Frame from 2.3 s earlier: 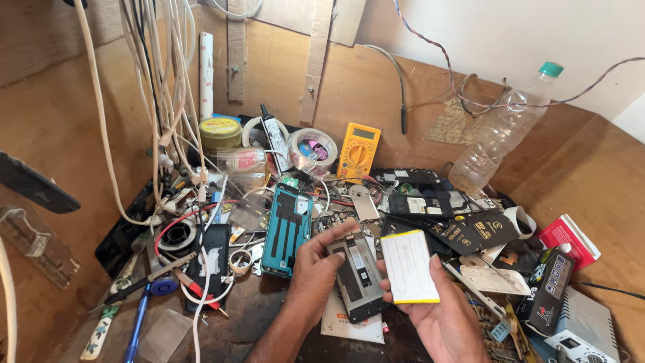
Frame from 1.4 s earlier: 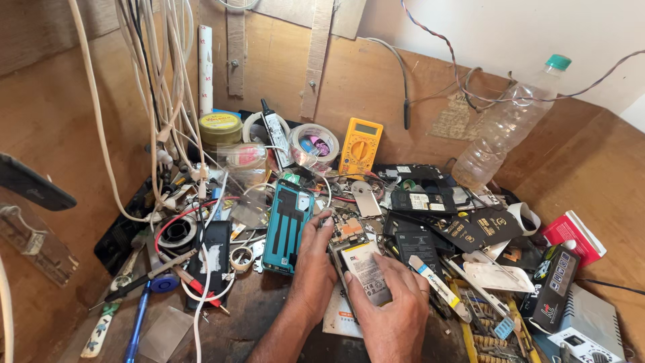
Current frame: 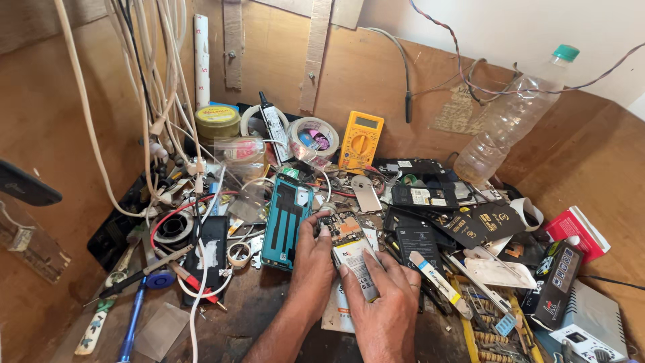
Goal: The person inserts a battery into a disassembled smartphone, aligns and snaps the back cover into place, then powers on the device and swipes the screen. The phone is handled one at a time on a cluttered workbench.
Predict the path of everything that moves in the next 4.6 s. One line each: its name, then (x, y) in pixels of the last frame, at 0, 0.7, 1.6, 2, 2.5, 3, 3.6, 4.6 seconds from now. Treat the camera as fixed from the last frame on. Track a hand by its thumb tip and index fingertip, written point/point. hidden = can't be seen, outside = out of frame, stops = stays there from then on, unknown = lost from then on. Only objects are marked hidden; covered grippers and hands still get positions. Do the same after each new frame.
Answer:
left hand: (324, 227)/(330, 212) (325, 229)/(328, 213) (331, 221)/(334, 203) (360, 250)/(337, 207) (357, 250)/(336, 209) (358, 250)/(338, 208) (357, 250)/(336, 208) (361, 254)/(343, 203)
right hand: (346, 273)/(368, 254) (347, 270)/(366, 252) (392, 281)/(388, 271) (389, 282)/(386, 278) (386, 282)/(387, 282) (385, 284)/(384, 286) (389, 278)/(383, 288) (385, 277)/(381, 282)

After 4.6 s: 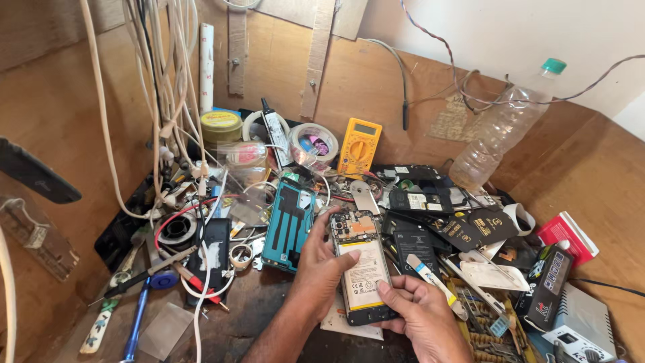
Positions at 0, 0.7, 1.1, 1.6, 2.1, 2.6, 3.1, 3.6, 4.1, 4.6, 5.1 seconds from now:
left hand: (359, 257)/(341, 208) (356, 252)/(342, 216) (356, 254)/(341, 218) (356, 252)/(334, 218) (354, 254)/(332, 219) (355, 253)/(335, 217) (356, 253)/(335, 218) (354, 253)/(336, 219) (341, 227)/(349, 224) (350, 245)/(344, 232) (348, 242)/(341, 229)
right hand: (382, 280)/(378, 285) (377, 287)/(379, 281) (376, 244)/(379, 241) (369, 241)/(375, 237) (377, 239)/(380, 236) (371, 236)/(376, 236) (373, 237)/(379, 238) (375, 238)/(379, 236) (371, 241)/(375, 238) (370, 243)/(373, 241) (385, 248)/(398, 229)

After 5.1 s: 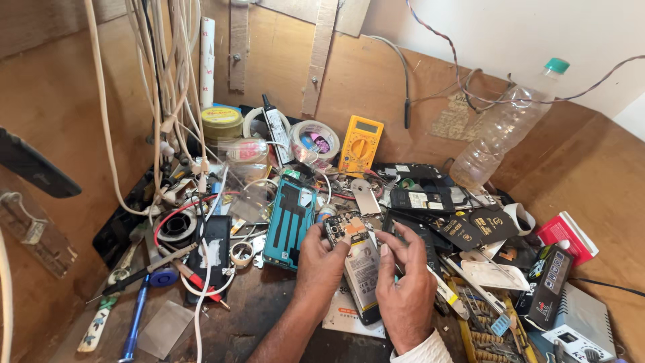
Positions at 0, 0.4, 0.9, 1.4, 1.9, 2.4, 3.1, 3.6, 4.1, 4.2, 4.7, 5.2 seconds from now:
disassembled smartphone: (360, 266) (359, 266) (358, 267) (361, 266) (363, 253) (363, 253) (357, 254) stops
white battery with yellow edges: (364, 273) (361, 273) (359, 274) (365, 272) (369, 261) (370, 262) (361, 264) (358, 266) stops
left hand: (348, 241)/(341, 227) (348, 238)/(339, 224) (348, 241)/(339, 225) (348, 237)/(341, 219) (351, 230)/(339, 207) (352, 236)/(345, 201) (350, 238)/(343, 203) (352, 237)/(342, 204) (349, 239)/(340, 207) (350, 237)/(341, 205) (350, 239)/(341, 208) (350, 234)/(335, 209)
right hand: (386, 247)/(399, 228) (377, 253)/(385, 234) (371, 257)/(376, 237) (390, 246)/(398, 227) (378, 246)/(380, 238) (375, 230)/(373, 226) (362, 226)/(370, 226) (361, 227)/(369, 231) stops

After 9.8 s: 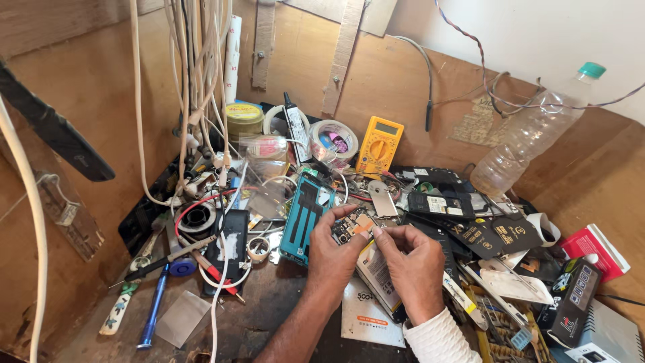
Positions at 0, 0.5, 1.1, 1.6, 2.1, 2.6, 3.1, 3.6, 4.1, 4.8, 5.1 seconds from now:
left hand: (366, 234)/(356, 210) (366, 234)/(352, 210) (362, 238)/(349, 211) (362, 237)/(349, 213) (363, 238)/(349, 212) (362, 237)/(348, 211) (363, 237)/(350, 212) (364, 237)/(349, 211) (364, 238)/(348, 215) (364, 236)/(347, 213) (350, 216)/(350, 209)

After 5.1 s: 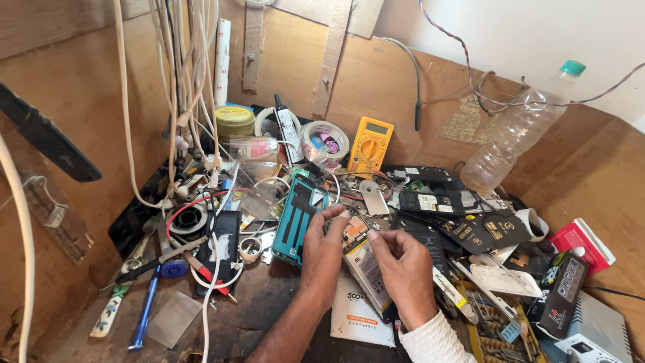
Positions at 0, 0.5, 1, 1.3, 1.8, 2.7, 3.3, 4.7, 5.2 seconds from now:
disassembled smartphone: (367, 265) (369, 250) (369, 246) (366, 239) (372, 232) (376, 239) stops
white battery with yellow edges: (371, 272) (376, 259) (376, 254) (373, 246) hidden hidden hidden hidden hidden
left hand: (343, 216)/(343, 209) (326, 215)/(342, 207) (308, 198)/(344, 195) (312, 197)/(352, 196) (346, 177)/(359, 179) (354, 191)/(356, 186) (361, 191)/(365, 181) stops
right hand: (372, 235)/(373, 240) (358, 278)/(394, 240) (362, 281)/(394, 235) (368, 268)/(380, 237) (392, 249)/(382, 237) (390, 256)/(380, 242) (395, 234)/(387, 230) (385, 227)/(377, 225) (384, 227)/(378, 225)

